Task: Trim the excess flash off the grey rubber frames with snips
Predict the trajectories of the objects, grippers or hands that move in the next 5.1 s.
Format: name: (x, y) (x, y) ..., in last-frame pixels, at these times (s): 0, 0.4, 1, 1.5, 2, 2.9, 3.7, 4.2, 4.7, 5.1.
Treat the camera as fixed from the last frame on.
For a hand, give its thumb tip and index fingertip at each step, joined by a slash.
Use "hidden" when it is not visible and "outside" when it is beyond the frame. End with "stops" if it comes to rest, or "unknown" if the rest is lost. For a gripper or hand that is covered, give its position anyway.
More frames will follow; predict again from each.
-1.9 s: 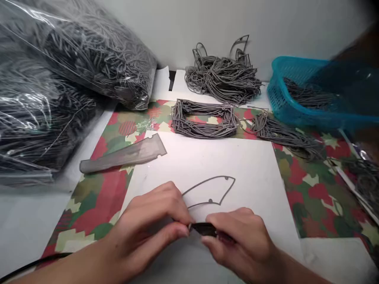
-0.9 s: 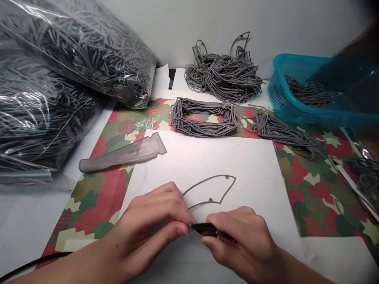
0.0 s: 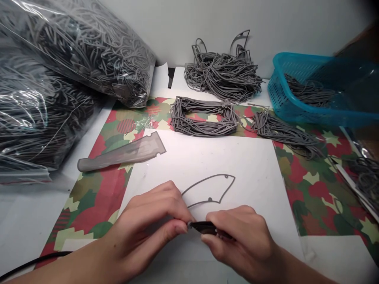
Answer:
left hand: (181, 224)/(189, 234) (181, 225)/(191, 235) (183, 225)/(191, 235) (181, 224)/(183, 240) (181, 224)/(183, 243) (180, 219)/(185, 235) (182, 228)/(190, 234) (185, 227)/(190, 233) (184, 227)/(185, 235) (184, 227)/(184, 238)

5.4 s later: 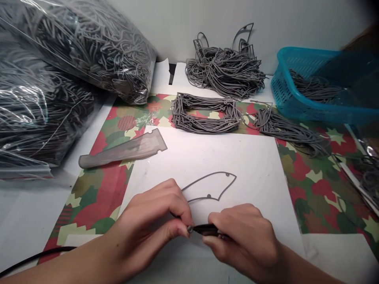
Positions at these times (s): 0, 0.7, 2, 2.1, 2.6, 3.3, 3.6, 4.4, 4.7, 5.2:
left hand: (183, 225)/(184, 236) (182, 223)/(184, 236) (183, 228)/(185, 239) (184, 228)/(185, 238) (184, 230)/(185, 242) (184, 231)/(184, 246) (183, 230)/(183, 247) (182, 229)/(183, 246) (182, 227)/(184, 246) (183, 226)/(185, 244)
right hand: (208, 240)/(222, 254) (206, 239)/(221, 254) (206, 237)/(213, 240) (206, 239)/(214, 239) (207, 241)/(215, 241) (207, 245)/(214, 240) (204, 243)/(215, 241) (203, 244)/(217, 235) (205, 242)/(214, 232) (206, 244)/(212, 231)

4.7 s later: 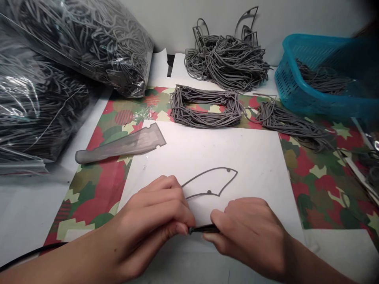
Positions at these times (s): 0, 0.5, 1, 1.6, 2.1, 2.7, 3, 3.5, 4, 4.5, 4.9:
left hand: (181, 223)/(183, 242) (182, 222)/(184, 240) (181, 220)/(184, 241) (181, 220)/(185, 240) (182, 221)/(183, 240) (183, 220)/(189, 235) (183, 222)/(190, 237) (182, 219)/(191, 234) (179, 221)/(190, 237) (181, 219)/(190, 235) (180, 217)/(187, 237)
right hand: (205, 238)/(214, 228) (206, 240)/(212, 226) (201, 239)/(221, 232) (205, 238)/(210, 224) (203, 237)/(211, 225) (206, 234)/(220, 226) (205, 234)/(219, 226) (205, 231)/(222, 227) (206, 232)/(218, 226) (207, 234)/(213, 225) (205, 238)/(211, 224)

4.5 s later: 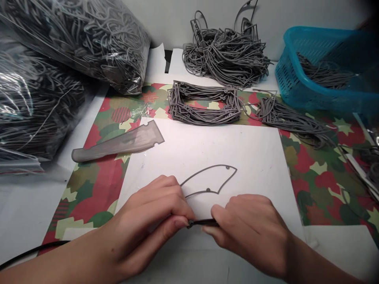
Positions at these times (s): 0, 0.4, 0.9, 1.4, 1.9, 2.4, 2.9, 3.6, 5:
grey rubber frame: (201, 185) (202, 186) (202, 186) (201, 186) (204, 187) (232, 184) hidden hidden hidden
thread snips with red handles: (217, 223) (217, 223) (217, 224) (234, 209) (250, 198) hidden hidden hidden hidden
left hand: (179, 217)/(188, 233) (179, 215)/(185, 235) (178, 219)/(179, 239) (177, 213)/(188, 227) (187, 210)/(190, 218) (218, 177)/(221, 188) unknown
right hand: (205, 231)/(212, 223) (204, 235)/(210, 222) (202, 232)/(222, 227) (220, 213)/(224, 216) (242, 207)/(225, 207) unknown

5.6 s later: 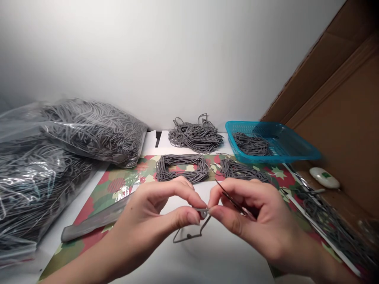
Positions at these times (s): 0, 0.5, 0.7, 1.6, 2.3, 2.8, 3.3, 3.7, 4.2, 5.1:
grey rubber frame: (194, 225) (202, 217) (198, 222) (199, 208) (188, 209) (185, 206) (188, 216) (191, 210) (185, 218) (187, 213)
thread snips with red handles: (236, 204) (232, 200) (230, 197) (230, 191) (234, 195) (227, 201) (225, 203) (224, 203) (223, 203) (227, 200)
left hand: (204, 214)/(203, 217) (202, 210)/(198, 221) (203, 210)/(201, 217) (199, 204)/(202, 207) (193, 195)/(193, 191) (194, 195)/(196, 189) (194, 196)/(194, 191) (196, 197)/(198, 195) (195, 197)/(196, 196) (196, 193)/(200, 190)
right hand: (206, 211)/(217, 225) (204, 208)/(224, 224) (203, 207)/(220, 221) (203, 201)/(214, 214) (214, 207)/(213, 198) (210, 203)/(209, 201) (207, 207)/(205, 205) (207, 207)/(202, 207) (206, 208)/(209, 215) (211, 204)/(208, 207)

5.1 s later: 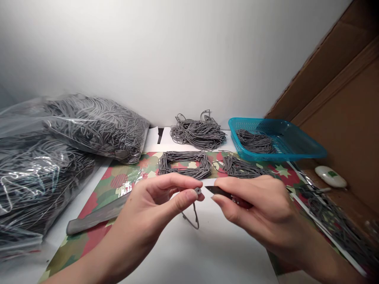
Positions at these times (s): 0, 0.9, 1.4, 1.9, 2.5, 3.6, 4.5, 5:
grey rubber frame: (191, 210) (194, 206) (190, 219) (188, 227) (188, 227) (189, 227) (196, 193) (200, 231)
thread snips with red handles: (232, 197) (220, 189) (236, 181) (222, 191) (226, 199) hidden (218, 195) (218, 195)
left hand: (200, 189)/(204, 187) (192, 181)/(201, 185) unknown
right hand: (215, 200)/(212, 203) (199, 213)/(204, 207) (223, 192)/(225, 200) (226, 196)/(228, 197) (229, 195)/(244, 204) (205, 194)/(206, 200) (219, 179)/(211, 180) (219, 246)/(221, 248)

